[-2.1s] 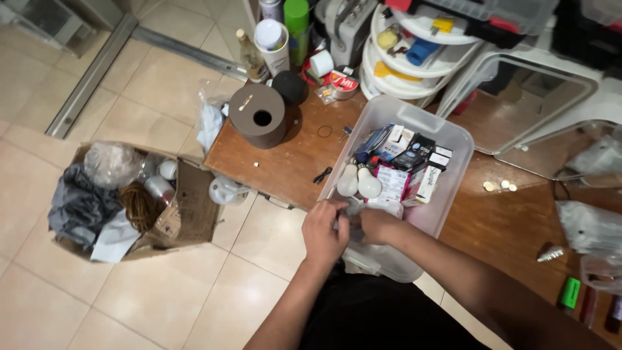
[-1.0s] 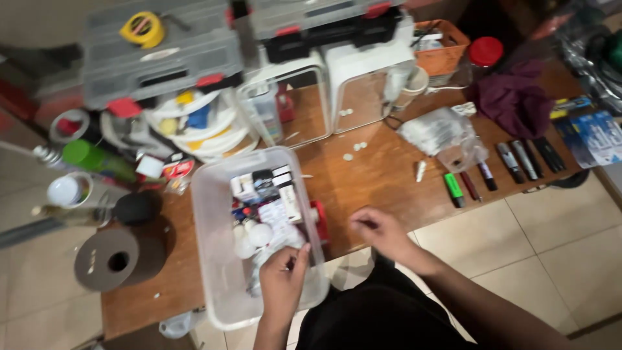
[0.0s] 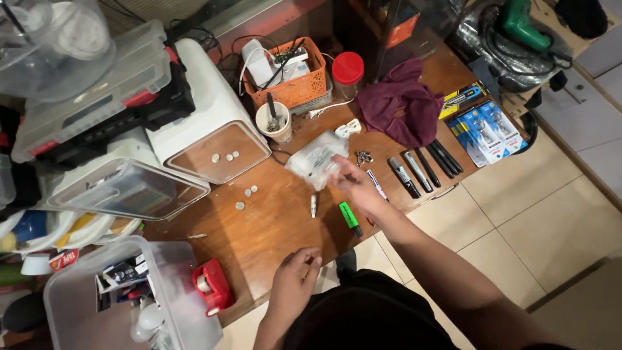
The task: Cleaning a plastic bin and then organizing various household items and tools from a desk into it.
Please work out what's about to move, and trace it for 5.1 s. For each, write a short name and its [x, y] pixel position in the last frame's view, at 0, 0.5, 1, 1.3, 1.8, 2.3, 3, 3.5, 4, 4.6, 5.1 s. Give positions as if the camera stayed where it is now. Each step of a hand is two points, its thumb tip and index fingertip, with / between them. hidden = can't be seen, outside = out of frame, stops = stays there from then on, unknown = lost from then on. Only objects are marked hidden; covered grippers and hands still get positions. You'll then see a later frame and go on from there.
clear plastic bag of dark sticks: [319, 159] [324, 160] [318, 160] [323, 162] [320, 161] [327, 150] [268, 194] [254, 256] [115, 336] outside outside
left hand: [318, 260]/[315, 250] [316, 267]/[312, 257] [326, 267]/[321, 255] [328, 267]/[322, 254] [313, 272]/[307, 264] [282, 296]/[277, 284] [231, 253]/[238, 247] [227, 262]/[256, 230] outside/[108, 327] outside outside
right hand: [334, 181]/[332, 158] [369, 155]/[366, 144] [333, 188]/[328, 170] [366, 180]/[363, 175] [329, 150]/[334, 152] [331, 136]/[340, 130] [273, 165]/[263, 156] [228, 241]/[218, 233] outside/[99, 330] outside outside

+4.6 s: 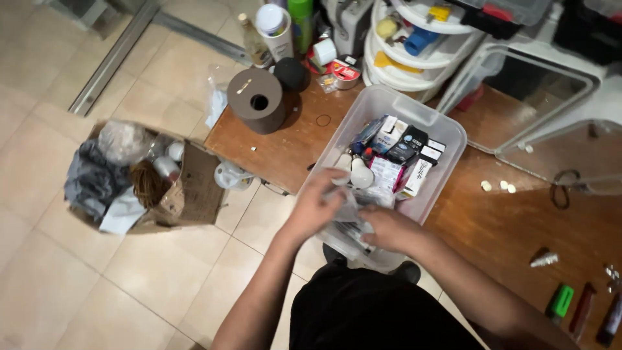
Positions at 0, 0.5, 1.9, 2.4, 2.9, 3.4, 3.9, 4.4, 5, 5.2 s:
clear plastic bag of dark sticks: [348, 219] [374, 220] [345, 217] stops
red pen: [583, 309] [583, 309] [590, 293] [561, 301] [565, 301] [582, 302] hidden hidden hidden hidden
blue and white marker: [612, 321] [612, 321] [612, 321] [606, 308] outside [579, 308] [586, 312] [578, 316] hidden hidden
grey and black marker: outside outside outside outside outside [593, 319] [594, 323] [589, 326] hidden hidden
silver and black marker: outside outside outside outside outside outside [598, 318] [596, 329] hidden hidden
bunch of black pens: outside outside outside outside outside outside outside outside [556, 265] [509, 245]
left hand: [338, 186]/[337, 170] [367, 227]/[369, 214] [597, 311]/[587, 311] [585, 304]/[587, 308] [589, 308]/[588, 305] [618, 318]/[609, 316] outside/[616, 322] [616, 325]/[608, 318] [553, 249]/[573, 260] [485, 229]/[508, 234]
right hand: [365, 240]/[358, 217] [415, 244]/[414, 229] [593, 311]/[596, 305] [606, 323]/[618, 319] outside outside outside outside [559, 285]/[576, 263] [528, 268]/[531, 234]

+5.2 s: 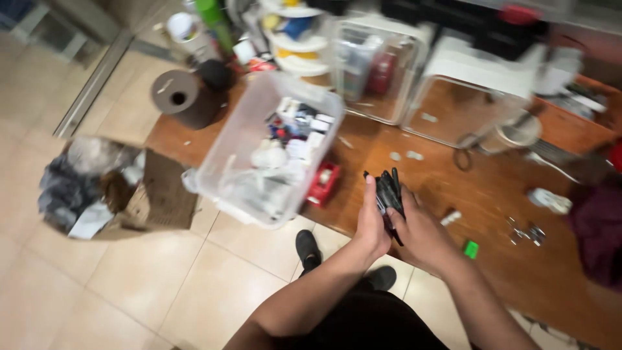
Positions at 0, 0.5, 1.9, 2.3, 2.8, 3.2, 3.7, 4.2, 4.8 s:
bunch of black pens: [390, 197] [263, 148] [276, 169] stops
green highlighter: [470, 250] [470, 250] [470, 250] [470, 246] [437, 240] [421, 233] [401, 209] [272, 166] [295, 141]
left hand: [368, 185]/[393, 189] [237, 142]/[265, 129] [382, 222]/[383, 214] [444, 242]/[437, 241] [463, 239]/[462, 240] [433, 221]/[443, 223] [373, 216]/[376, 232] [325, 227]/[324, 224] [386, 237]/[389, 232]
right hand: [393, 211]/[401, 183] [263, 171]/[260, 130] [434, 251]/[448, 249] [464, 255]/[479, 247] [534, 249]/[557, 237] [462, 234]/[459, 231] [414, 222]/[413, 210] [279, 169]/[280, 162] [451, 236]/[458, 224]

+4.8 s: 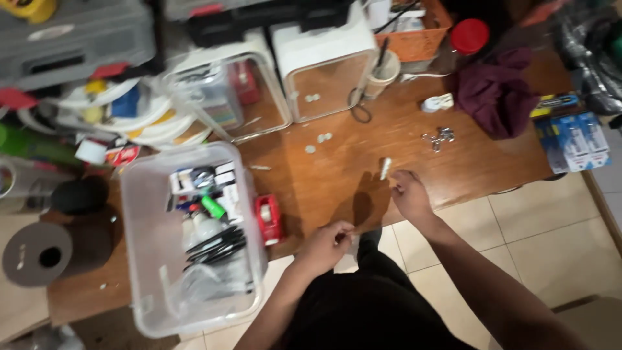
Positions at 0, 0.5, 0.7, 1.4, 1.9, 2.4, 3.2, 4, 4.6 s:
small white glue tube: [385, 168] [379, 167] [366, 182] [258, 220] hidden hidden hidden hidden hidden
small silver coin: [328, 136] [328, 136] [328, 136] [328, 136] [328, 136] [328, 136] hidden [361, 140] hidden
left hand: [352, 236]/[351, 228] [377, 216]/[372, 211] [366, 198]/[358, 188] [258, 267]/[251, 262] [263, 262]/[262, 259] [316, 170]/[309, 159] [317, 146]/[309, 146] [335, 141]/[330, 141] [388, 91]/[380, 71]
right hand: [396, 187]/[393, 174] [383, 175]/[379, 166] [376, 190]/[371, 180] [272, 220]/[263, 214] [266, 228]/[264, 222] [337, 150]/[328, 135] [321, 141]/[320, 136] [364, 138]/[359, 136] [406, 76]/[400, 64]

